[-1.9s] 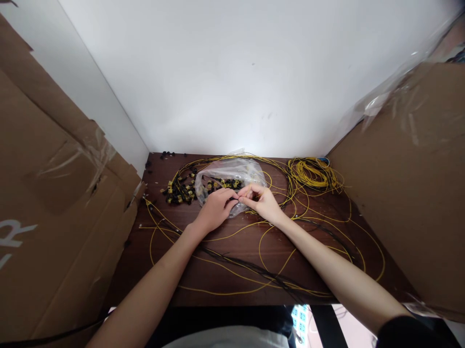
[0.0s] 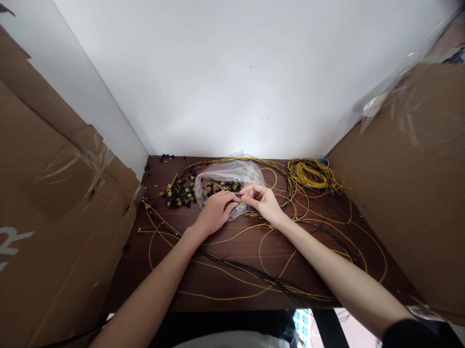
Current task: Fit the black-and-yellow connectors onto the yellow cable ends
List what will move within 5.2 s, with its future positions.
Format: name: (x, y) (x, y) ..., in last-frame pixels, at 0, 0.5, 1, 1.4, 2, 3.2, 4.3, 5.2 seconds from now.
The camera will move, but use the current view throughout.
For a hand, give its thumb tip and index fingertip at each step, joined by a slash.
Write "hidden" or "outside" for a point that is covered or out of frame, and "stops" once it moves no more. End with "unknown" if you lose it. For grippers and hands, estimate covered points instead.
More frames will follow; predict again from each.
left hand: (238, 202)/(240, 205) (237, 203)/(240, 205) (237, 203)/(240, 205) (237, 203)/(242, 204) (235, 199)/(241, 199) (235, 194)/(235, 196) (234, 191)/(232, 184) (226, 189)/(229, 183)

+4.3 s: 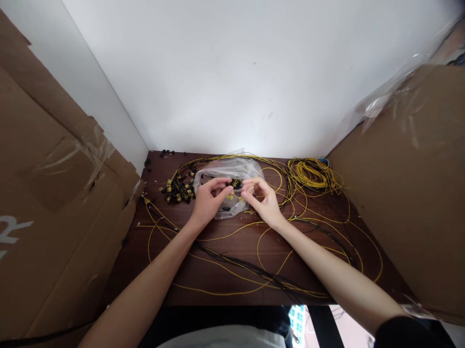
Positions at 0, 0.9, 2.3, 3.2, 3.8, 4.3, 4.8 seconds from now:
thin yellow cable: (257, 245) (257, 243) (249, 252) (245, 253) stops
left hand: (234, 188)/(232, 181) (225, 185)/(229, 180) (235, 188)/(233, 179) (241, 196)/(241, 191) (239, 195)/(241, 191) (240, 197)/(241, 192) (238, 192)/(238, 186)
right hand: (242, 194)/(243, 184) (248, 191)/(243, 197) (233, 205)/(237, 212) (243, 194)/(241, 195) (243, 195)/(241, 195) (243, 195)/(241, 196) (247, 193)/(244, 186)

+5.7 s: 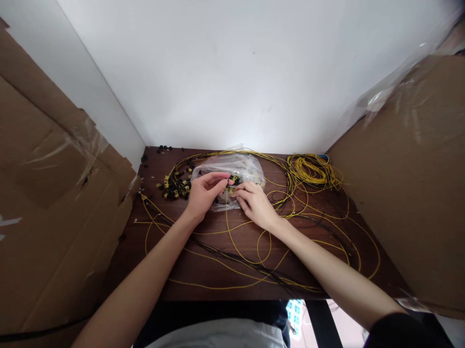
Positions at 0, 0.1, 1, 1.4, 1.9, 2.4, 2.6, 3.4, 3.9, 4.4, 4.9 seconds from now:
thin yellow cable: (235, 246) (235, 247) (235, 248) (236, 247) (235, 248) (238, 248) (238, 248) (240, 242) (238, 235) (239, 239) (235, 234)
small black-and-yellow connector: (233, 193) (234, 193) (240, 188) (239, 186) (237, 186) (237, 187) (237, 187) (235, 185) (235, 185) (237, 189) (228, 187)
left hand: (230, 181)/(230, 177) (232, 183)/(232, 177) (237, 190)/(235, 185) (237, 190)/(235, 181) (237, 192)/(236, 184) (238, 192)/(236, 185) (239, 192)/(236, 186) (235, 188)/(236, 188) (233, 188)/(240, 181) (233, 192)/(236, 188) (216, 173)/(212, 175)
right hand: (240, 197)/(230, 198) (240, 198)/(231, 198) (242, 189)/(239, 185) (243, 188)/(240, 185) (242, 189)/(244, 190) (243, 188)/(242, 187) (242, 188)/(240, 188) (239, 186)/(237, 188) (239, 188)/(235, 187) (242, 187)/(243, 182) (233, 187)/(228, 188)

